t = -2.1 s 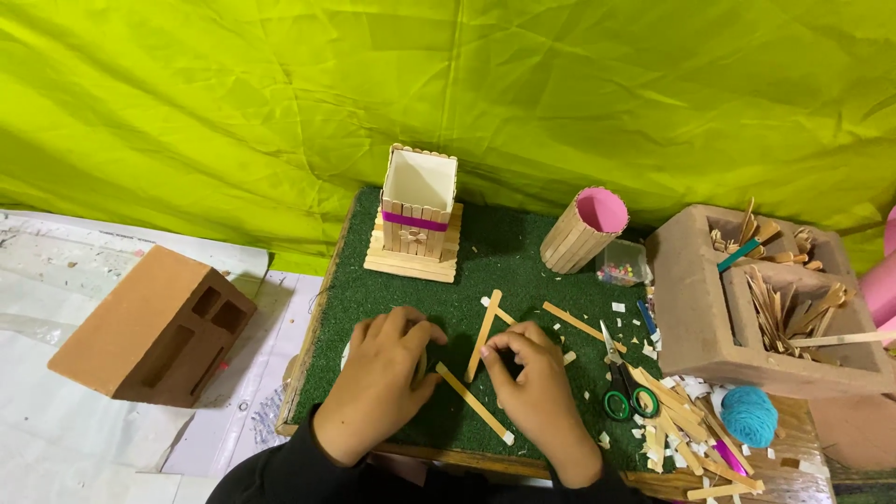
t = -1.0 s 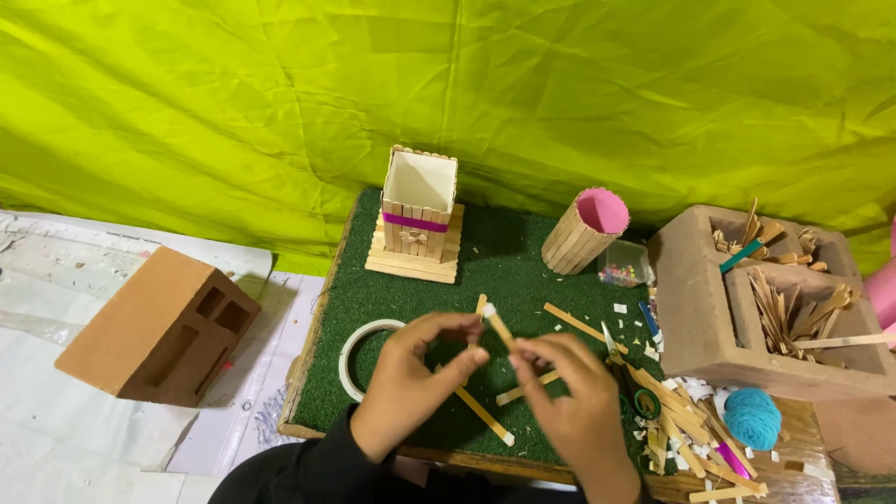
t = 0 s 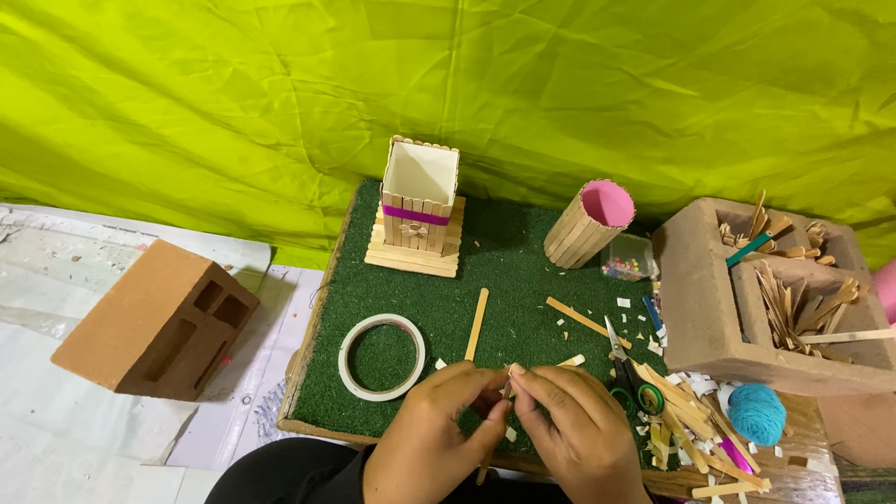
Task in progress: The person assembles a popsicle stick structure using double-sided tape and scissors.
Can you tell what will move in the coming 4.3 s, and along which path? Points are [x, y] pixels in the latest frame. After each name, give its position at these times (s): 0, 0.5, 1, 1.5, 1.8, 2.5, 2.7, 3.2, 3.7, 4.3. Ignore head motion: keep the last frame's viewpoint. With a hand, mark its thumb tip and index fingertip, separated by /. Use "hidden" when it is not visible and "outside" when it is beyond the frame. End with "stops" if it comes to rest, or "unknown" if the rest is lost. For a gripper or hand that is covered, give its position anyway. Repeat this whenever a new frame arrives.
popsicle stick with taped ends: [500, 417] [500, 428] [501, 432] [506, 438] [502, 437] [493, 428] [494, 425] [503, 424] [517, 412] [522, 412]
left hand: [503, 419]/[510, 396] [502, 425]/[512, 395] [504, 426]/[513, 399] [504, 425]/[519, 399] [502, 428]/[519, 397] [499, 420]/[512, 390] [499, 414]/[508, 392] [505, 424]/[515, 388] [507, 435]/[528, 399] [512, 435]/[530, 395]
right hand: [516, 395]/[520, 369] [521, 398]/[522, 373] [521, 400]/[522, 373] [523, 401]/[531, 385] [522, 401]/[530, 386] [519, 396]/[524, 388] [517, 397]/[522, 387] [522, 402]/[526, 384] [536, 417]/[541, 399] [540, 418]/[543, 398]

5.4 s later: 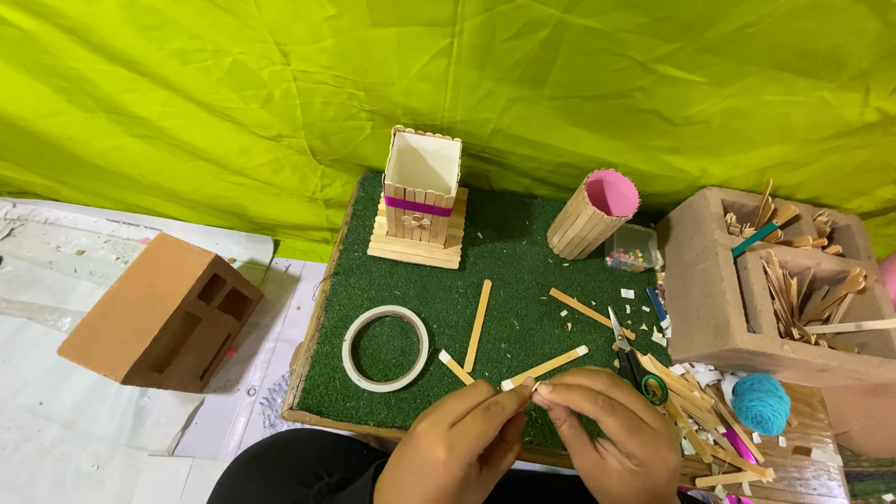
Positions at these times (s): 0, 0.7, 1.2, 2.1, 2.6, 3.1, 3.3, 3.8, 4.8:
left hand: [513, 428]/[531, 390] [512, 438]/[527, 396] [515, 445]/[532, 413] [515, 449]/[535, 415] [519, 445]/[534, 411] [517, 447]/[533, 414] [514, 449]/[537, 418] [516, 445]/[533, 408] [524, 441]/[534, 402]
right hand: [542, 407]/[543, 389] [539, 412]/[542, 398] [543, 420]/[548, 407] [547, 417]/[553, 408] [546, 410]/[561, 404] [543, 416]/[556, 410] [549, 419]/[559, 422] [544, 410]/[554, 411] [535, 413]/[545, 412]

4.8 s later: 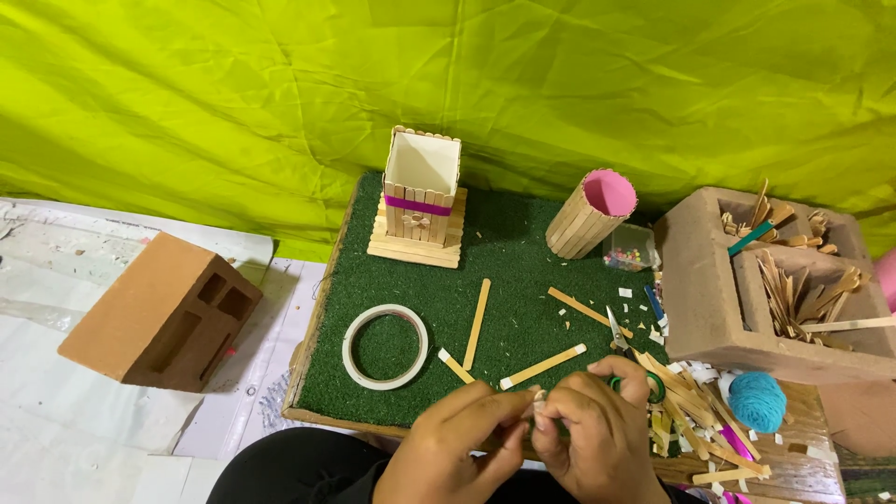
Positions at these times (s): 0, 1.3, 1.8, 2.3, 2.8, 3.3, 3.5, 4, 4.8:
popsicle stick with taped ends: [529, 412] [543, 327] [578, 351] [554, 330] [552, 335] [555, 337] [556, 337] [578, 357] [576, 351]
left hand: [523, 438]/[533, 399] [516, 415]/[525, 374] [511, 409]/[507, 355] [508, 414]/[491, 402] [515, 424]/[473, 426] [512, 423]/[467, 416] [513, 423]/[468, 416] [515, 431]/[467, 426] [518, 429]/[469, 417]
right hand: [534, 410]/[544, 410] [529, 412]/[527, 390] [525, 415]/[534, 391] [529, 411]/[535, 387] [529, 420]/[535, 399] [531, 420]/[539, 402] [536, 414]/[542, 398] [537, 431]/[544, 415] [542, 430]/[550, 420]

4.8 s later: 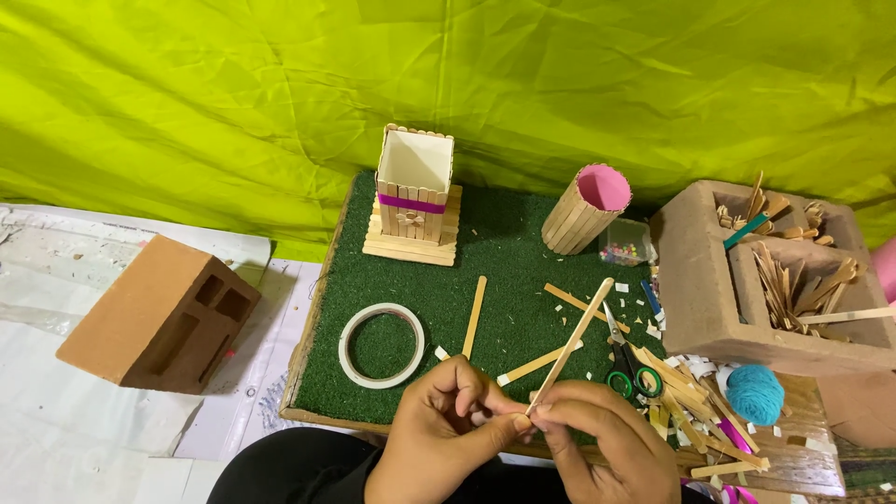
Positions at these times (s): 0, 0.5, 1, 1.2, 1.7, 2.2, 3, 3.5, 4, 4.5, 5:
popsicle stick with taped ends: [570, 347] [571, 351] [563, 351] [585, 362] [584, 360] [580, 358] [584, 367] [564, 360] [568, 361] [563, 354] [562, 356]
right hand: [537, 427]/[544, 417] [541, 424]/[547, 415] [537, 432]/[549, 426] [536, 434]/[550, 419] [535, 433]/[555, 418] [535, 430]/[542, 421] [549, 417]/[542, 398] [535, 432]/[534, 406] [546, 429]/[543, 409] [531, 432]/[542, 419] [531, 433]/[543, 417]

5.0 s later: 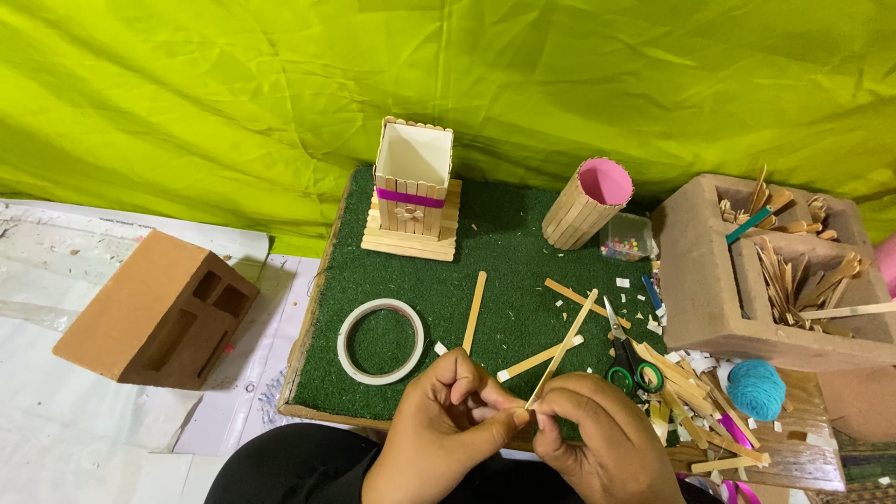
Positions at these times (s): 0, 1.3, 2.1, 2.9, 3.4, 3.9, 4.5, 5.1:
popsicle stick with taped ends: [561, 350] [555, 340] [576, 344] [608, 327] [528, 299] [519, 293] stops
plain popsicle stick: [473, 316] [473, 316] [473, 316] [469, 315] [460, 306] stops
left hand: [511, 425]/[467, 405] [515, 427]/[462, 420] [514, 395]/[474, 380] [475, 334]/[467, 294] [458, 321]/[463, 286] [455, 323]/[465, 295] [463, 309]/[480, 276] [462, 308]/[479, 270]
right hand: [530, 428]/[543, 411] [528, 419]/[538, 410] [611, 351]/[586, 311] [609, 336]/[610, 328] [531, 316]/[529, 292] [521, 304]/[517, 288] [517, 302]/[516, 292] [516, 305]/[516, 296]

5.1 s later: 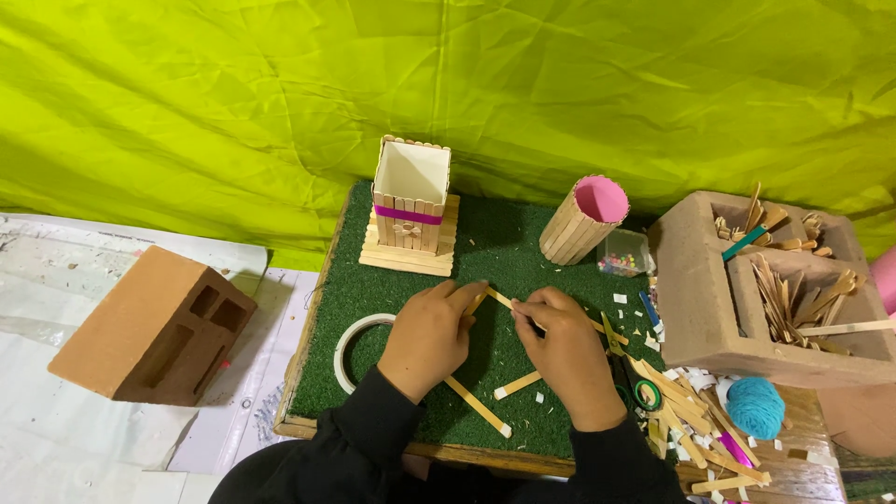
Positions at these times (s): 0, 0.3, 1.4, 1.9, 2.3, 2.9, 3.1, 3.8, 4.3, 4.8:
popsicle stick with taped ends: [532, 378] [532, 378] [539, 377] [557, 387] [534, 398] [531, 437] [530, 437] [526, 449] stops
left hand: [464, 321]/[481, 284] [462, 321]/[475, 286] [469, 321]/[478, 284] [513, 386]/[515, 329] [514, 389]/[517, 371] [528, 437]/[533, 410] [526, 438]/[534, 409] [522, 444]/[530, 420] [522, 446]/[531, 418] [526, 443]/[539, 406]
right hand: [517, 319]/[517, 310] [518, 321]/[515, 310] [548, 389]/[541, 371] [556, 403]/[558, 380] [543, 417]/[551, 380] [552, 418]/[549, 388] [551, 418]/[550, 394] stops

